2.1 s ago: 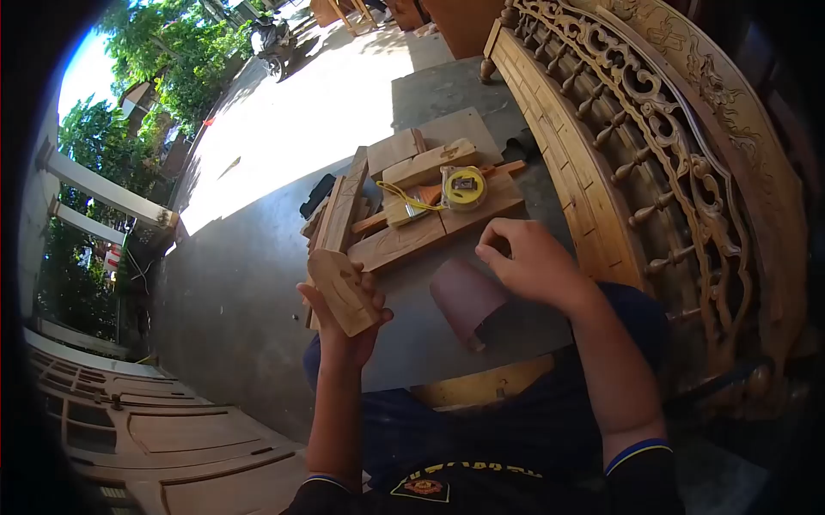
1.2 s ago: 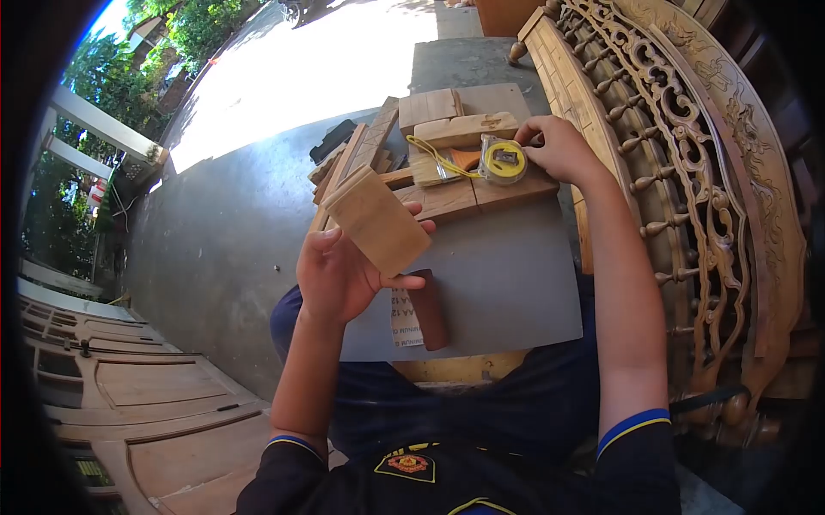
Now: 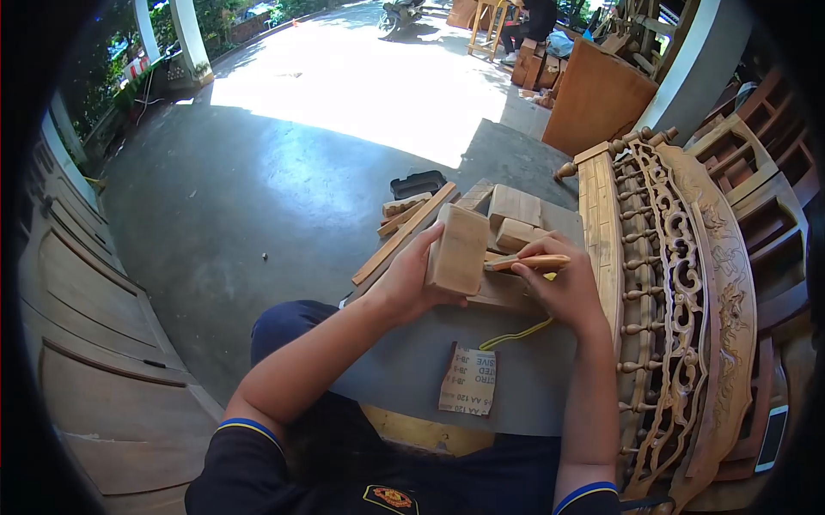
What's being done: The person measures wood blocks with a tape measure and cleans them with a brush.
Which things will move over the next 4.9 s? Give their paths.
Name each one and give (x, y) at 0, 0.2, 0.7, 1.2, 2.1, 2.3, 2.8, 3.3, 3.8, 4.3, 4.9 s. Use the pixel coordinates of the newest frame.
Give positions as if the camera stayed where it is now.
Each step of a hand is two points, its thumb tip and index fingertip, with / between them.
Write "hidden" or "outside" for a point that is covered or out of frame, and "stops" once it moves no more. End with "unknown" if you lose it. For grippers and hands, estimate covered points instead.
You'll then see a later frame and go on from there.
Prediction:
small wood block with a grooved edge: (459, 250) (480, 255) (496, 276) (499, 271) (493, 278) (497, 276) (500, 277) (502, 277) (500, 279) stops
paintbrush with an orange handle: (518, 263) (534, 292) (558, 255) (542, 307) (576, 277) (591, 265) (551, 299) (574, 272) (564, 279) (540, 298) (555, 274)
left hand: (438, 222)/(473, 237) (461, 235)/(491, 249) (483, 242)/(507, 263) (493, 255)/(505, 267) (488, 245)/(505, 264) (490, 245)/(503, 266) (487, 246)/(505, 265) (489, 246)/(505, 264) (488, 250)/(506, 272) stops
right hand: (523, 261)/(529, 256) (544, 293)/(550, 285) (556, 266)/(563, 256) (556, 305)/(559, 295) (571, 285)/(577, 279) (586, 266)/(593, 259) (558, 311)/(559, 303) (574, 289)/(580, 278) (565, 286)/(568, 280) (550, 307)/(551, 301) (564, 288)/(569, 278)

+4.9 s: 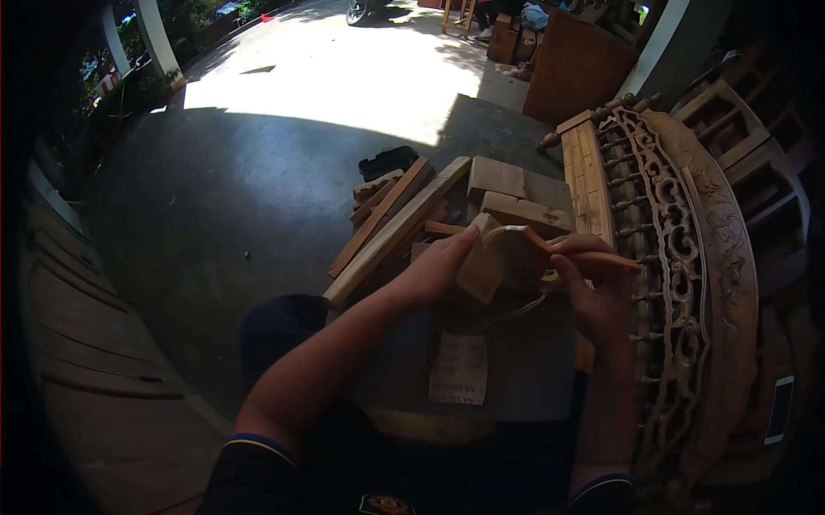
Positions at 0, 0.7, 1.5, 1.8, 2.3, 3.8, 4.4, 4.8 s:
paintbrush with an orange handle: (544, 248) (541, 274) (540, 255) (535, 286) (556, 231) (559, 233) (540, 261) (538, 259)
right hand: (555, 263)/(560, 251) (557, 286)/(559, 274) (548, 274)/(550, 264) (552, 291)/(550, 280) (564, 251)/(561, 245) (565, 257)/(562, 248) (560, 272)/(555, 267) (559, 268)/(555, 261)

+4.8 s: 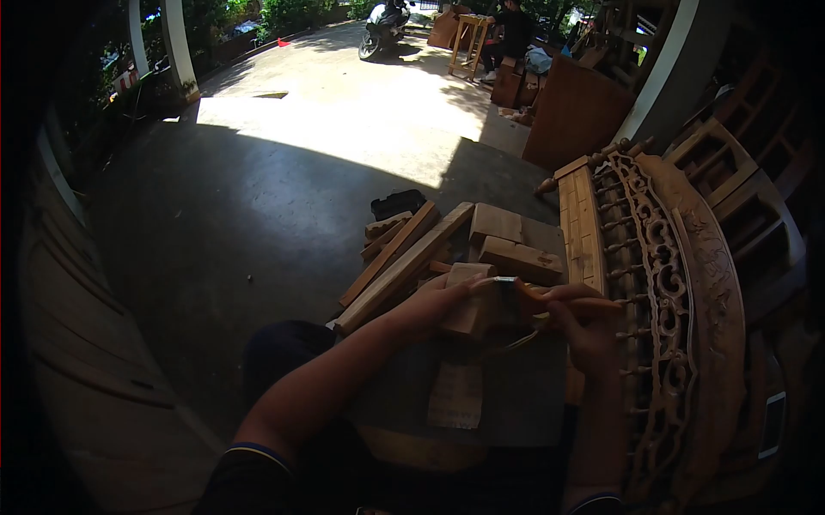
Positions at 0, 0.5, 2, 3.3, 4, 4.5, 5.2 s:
small wood block with a grooved edge: (467, 300) (465, 301) (486, 272) (488, 279) (488, 277) (486, 278) (481, 275)
paintbrush with an orange handle: (532, 296) (538, 306) (530, 300) (554, 256) (526, 303) (523, 311) (532, 302)
left hand: (479, 272)/(480, 284) (482, 280)/(482, 284) (473, 251)/(497, 266) stops
right hand: (550, 304)/(547, 298) (558, 306)/(553, 304) (546, 308)/(544, 298) (548, 290)/(548, 277) (549, 304)/(547, 298) (543, 313)/(541, 303) (551, 304)/(550, 294)

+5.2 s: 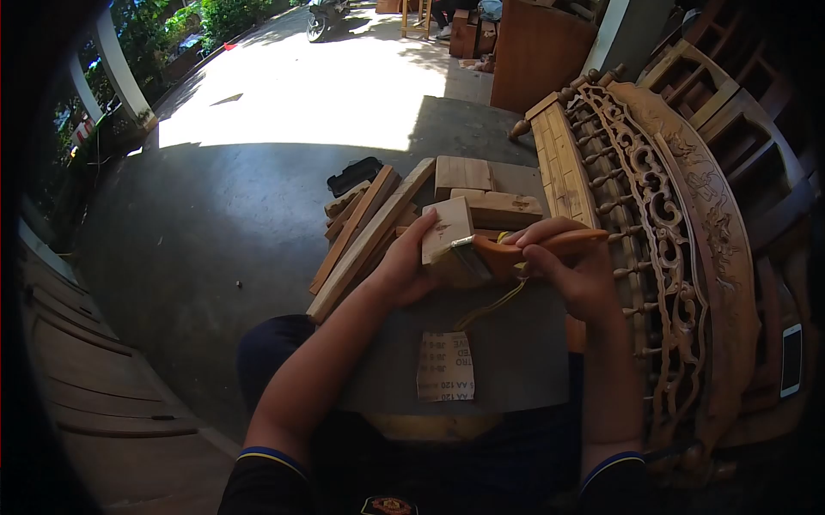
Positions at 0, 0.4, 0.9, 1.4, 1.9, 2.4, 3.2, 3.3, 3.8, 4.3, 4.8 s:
small wood block with a grooved edge: (447, 233) (446, 214) (445, 217) (443, 221) (455, 239) (456, 239) (466, 238) (470, 240) (467, 239) stops
paintbrush with an orange handle: (500, 255) (503, 218) (478, 262) (499, 224) (516, 232) (511, 282) (493, 266) (495, 262) (493, 281) (511, 227) (497, 271)
left hand: (436, 209)/(472, 220) (421, 203)/(448, 206) (424, 205)/(452, 207) (431, 206)/(454, 212) (451, 221)/(472, 231) (447, 218)/(469, 232) (446, 218)/(476, 230) (449, 219)/(478, 231) (449, 219)/(476, 232) (446, 220)/(475, 234) (457, 233)/(478, 236)
right hand: (523, 255)/(519, 243) (509, 252)/(513, 240) (498, 286)/(499, 269) (509, 259)/(509, 248) (537, 243)/(536, 232) (534, 267)/(533, 256) (514, 278)/(514, 265) (517, 274)/(516, 262) (514, 294)/(515, 282) (525, 249)/(528, 234) (525, 285)/(521, 273)

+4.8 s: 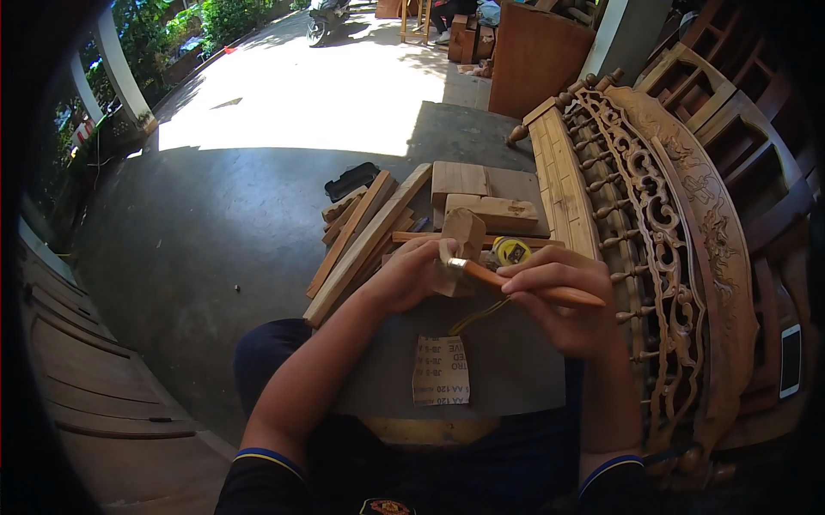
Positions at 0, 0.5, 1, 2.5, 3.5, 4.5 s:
small wood block with a grooved edge: (459, 247) (452, 247) (460, 252) (449, 245) (475, 278) (476, 295)
paintbrush with an orange handle: (490, 276) (507, 232) (488, 283) (512, 231) (547, 244) (566, 262)
left hand: (452, 238)/(473, 241) (430, 216)/(466, 235) (450, 234)/(468, 236) (432, 220)/(465, 235) (465, 310)/(484, 240) (469, 322)/(496, 257)
right hand: (518, 290)/(514, 277) (518, 266)/(520, 248) (505, 307)/(502, 294) (523, 262)/(531, 243) (577, 251)/(577, 250) (599, 229)/(591, 228)

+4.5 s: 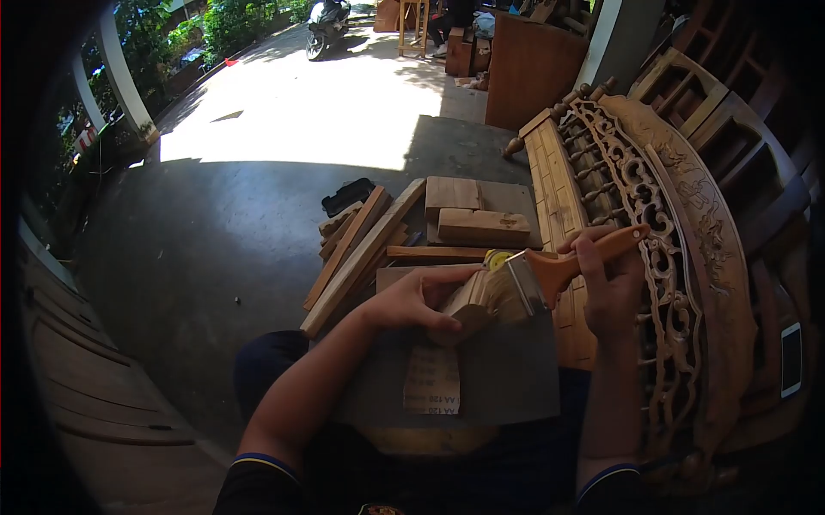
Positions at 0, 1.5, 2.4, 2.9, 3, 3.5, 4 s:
paintbrush with an orange handle: (552, 273) (544, 269) (541, 268) (541, 318) (550, 265) (533, 309) (528, 267)
left hand: (459, 333)/(486, 269) (459, 342)/(490, 286) stops
right hand: (584, 240)/(576, 239) (542, 269)/(556, 264) (536, 273)/(550, 264) (554, 297)/(562, 282) (551, 255)/(563, 249) (552, 275)/(557, 266) (545, 262)/(546, 252)

